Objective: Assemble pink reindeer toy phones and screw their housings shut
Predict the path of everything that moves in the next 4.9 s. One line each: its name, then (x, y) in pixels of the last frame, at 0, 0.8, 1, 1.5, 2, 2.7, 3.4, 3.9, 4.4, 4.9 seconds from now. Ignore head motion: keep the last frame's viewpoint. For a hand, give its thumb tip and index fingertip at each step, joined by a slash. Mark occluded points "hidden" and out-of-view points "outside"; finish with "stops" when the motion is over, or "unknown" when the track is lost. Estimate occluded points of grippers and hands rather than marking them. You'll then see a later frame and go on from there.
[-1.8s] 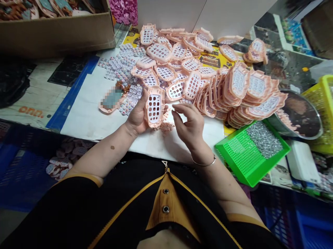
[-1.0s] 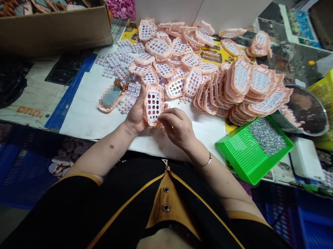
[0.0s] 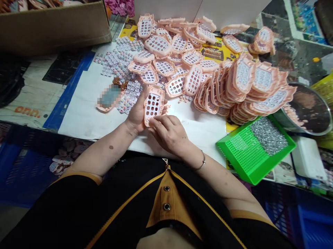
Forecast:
pink phone front shell with keypad holes: (153, 106) (137, 97) (137, 97) (145, 100) (149, 108) (149, 103) (265, 73) (263, 76) stops
pink phone front shell with keypad holes: (137, 68) (137, 68) (137, 68) (137, 68) (137, 68) (137, 68) (137, 68) (138, 53) (151, 73) (168, 86)
white keypad button sheet: hidden hidden hidden (167, 93) (150, 102) (149, 100) hidden hidden hidden hidden
left hand: (143, 85)/(159, 87) (118, 78)/(143, 81) (119, 77)/(142, 79) (123, 76)/(147, 77) (140, 77)/(161, 85) (131, 78)/(159, 82) (148, 77)/(157, 87) (138, 65)/(135, 65) (130, 35)/(139, 56) (151, 58)/(170, 67)
right hand: (149, 128)/(149, 121) (159, 94)/(155, 95) (160, 86)/(158, 88) (173, 87)/(175, 91) (161, 111)/(159, 112) (153, 124)/(144, 113) (263, 81)/(264, 74) (191, 105)/(187, 101) (177, 102)/(178, 89) (175, 109)/(172, 100)

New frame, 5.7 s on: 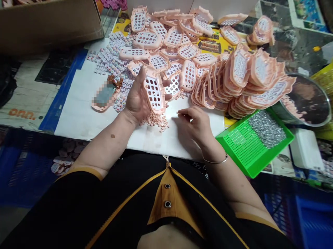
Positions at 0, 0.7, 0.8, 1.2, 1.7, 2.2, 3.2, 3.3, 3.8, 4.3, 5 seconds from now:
pink phone front shell with keypad holes: (154, 91) (159, 97) (162, 96) (121, 71) (125, 71) (121, 70) (154, 92) (157, 96) (153, 94) (153, 92) (249, 48)
white keypad button sheet: hidden hidden hidden hidden hidden (139, 110) (174, 85) (169, 84) (155, 91) (153, 89) (251, 47)
left hand: (141, 65)/(160, 72) (149, 74)/(171, 85) (147, 75)/(171, 83) (88, 56)/(118, 47) (92, 57)/(122, 53) (92, 56)/(123, 55) (141, 65)/(165, 80) (143, 67)/(168, 83) (144, 69)/(161, 70) (133, 69)/(166, 75) (144, 61)/(165, 73)
right hand: (179, 114)/(176, 114) (159, 124)/(154, 114) (163, 119)/(157, 113) (163, 94)/(159, 93) (145, 96)/(142, 93) (144, 96)/(141, 95) (175, 85)/(175, 83) (174, 88)/(172, 85) (166, 100)/(157, 98) (149, 113)/(147, 95) (241, 78)/(236, 68)

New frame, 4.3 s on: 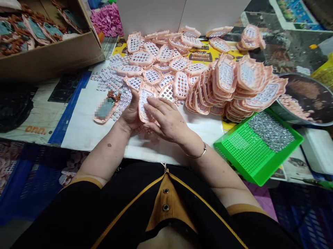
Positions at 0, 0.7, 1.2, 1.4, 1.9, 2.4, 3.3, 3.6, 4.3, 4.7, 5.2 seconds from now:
pink phone front shell with keypad holes: (147, 104) (226, 62) (250, 69) (256, 75) stops
pink phone front shell with keypad holes: (134, 83) (134, 83) (134, 83) (134, 83) (136, 85) (153, 95) (141, 127) (141, 128) (143, 130) (146, 132) (144, 126)
white keypad button sheet: (147, 102) (228, 61) (250, 69) (256, 75) stops
left hand: (128, 86)/(158, 89) (134, 80)/(157, 87) (139, 80)/(157, 91) (143, 84)/(156, 93) (135, 92)/(141, 88) (152, 96)/(145, 99) (119, 103)/(148, 110) (117, 106)/(148, 113) (120, 107)/(152, 113) (123, 111)/(157, 114) (123, 112)/(151, 111)
right hand: (144, 124)/(142, 107) (224, 87)/(219, 79) (252, 77)/(255, 66) (191, 102)/(187, 97) (159, 117)/(153, 116) (159, 110)/(163, 93) (172, 113)/(161, 108) (165, 115)/(161, 115) (163, 115)/(162, 112) (162, 115)/(158, 115) (151, 138)/(148, 140)

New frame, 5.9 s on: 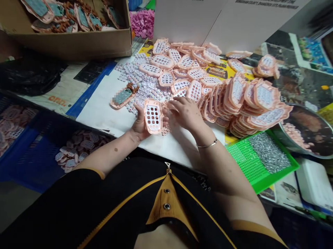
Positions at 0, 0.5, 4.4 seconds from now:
left hand: (134, 100)/(161, 104) (134, 99)/(162, 104) (160, 144)/(159, 134)
right hand: (172, 109)/(169, 106) (157, 96)/(159, 97) (163, 138)/(160, 136)

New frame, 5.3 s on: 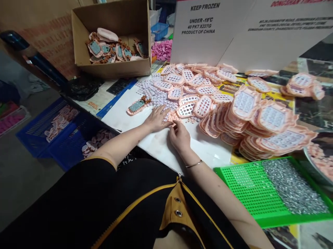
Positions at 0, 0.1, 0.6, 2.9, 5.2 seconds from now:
reindeer phone housing with green circuit board: (137, 107) (137, 107) (147, 108) (136, 103) (136, 103)
bunch of pink reindeer phone housings: hidden hidden hidden (110, 68) (154, 86)
left hand: (173, 123)/(171, 109) (173, 122)/(170, 108) (151, 116)/(148, 104) unknown
right hand: (172, 127)/(171, 121) (172, 127)/(172, 122) (164, 120)/(165, 120) (109, 46)/(119, 48) (165, 100)/(166, 87)

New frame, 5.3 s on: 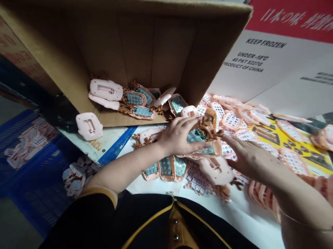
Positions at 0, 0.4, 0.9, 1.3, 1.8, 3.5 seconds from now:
bunch of pink reindeer phone housings: (203, 143) (206, 145) (201, 159) stops
pink phone back housing with battery slot: (89, 126) (89, 126) (92, 128) (107, 101) (120, 100) hidden
bunch of pink reindeer phone housings: (125, 97) (125, 97) (125, 97) (125, 97) (126, 98) (191, 137)
left hand: (214, 148)/(203, 119) (224, 146)/(211, 116) (102, 134)/(85, 129) (106, 94)/(104, 98) (112, 93)/(110, 91) (169, 161)/(178, 144)
right hand: (223, 154)/(215, 135) (223, 127)/(217, 121) (154, 107)/(160, 96) (151, 99)/(155, 89) unknown

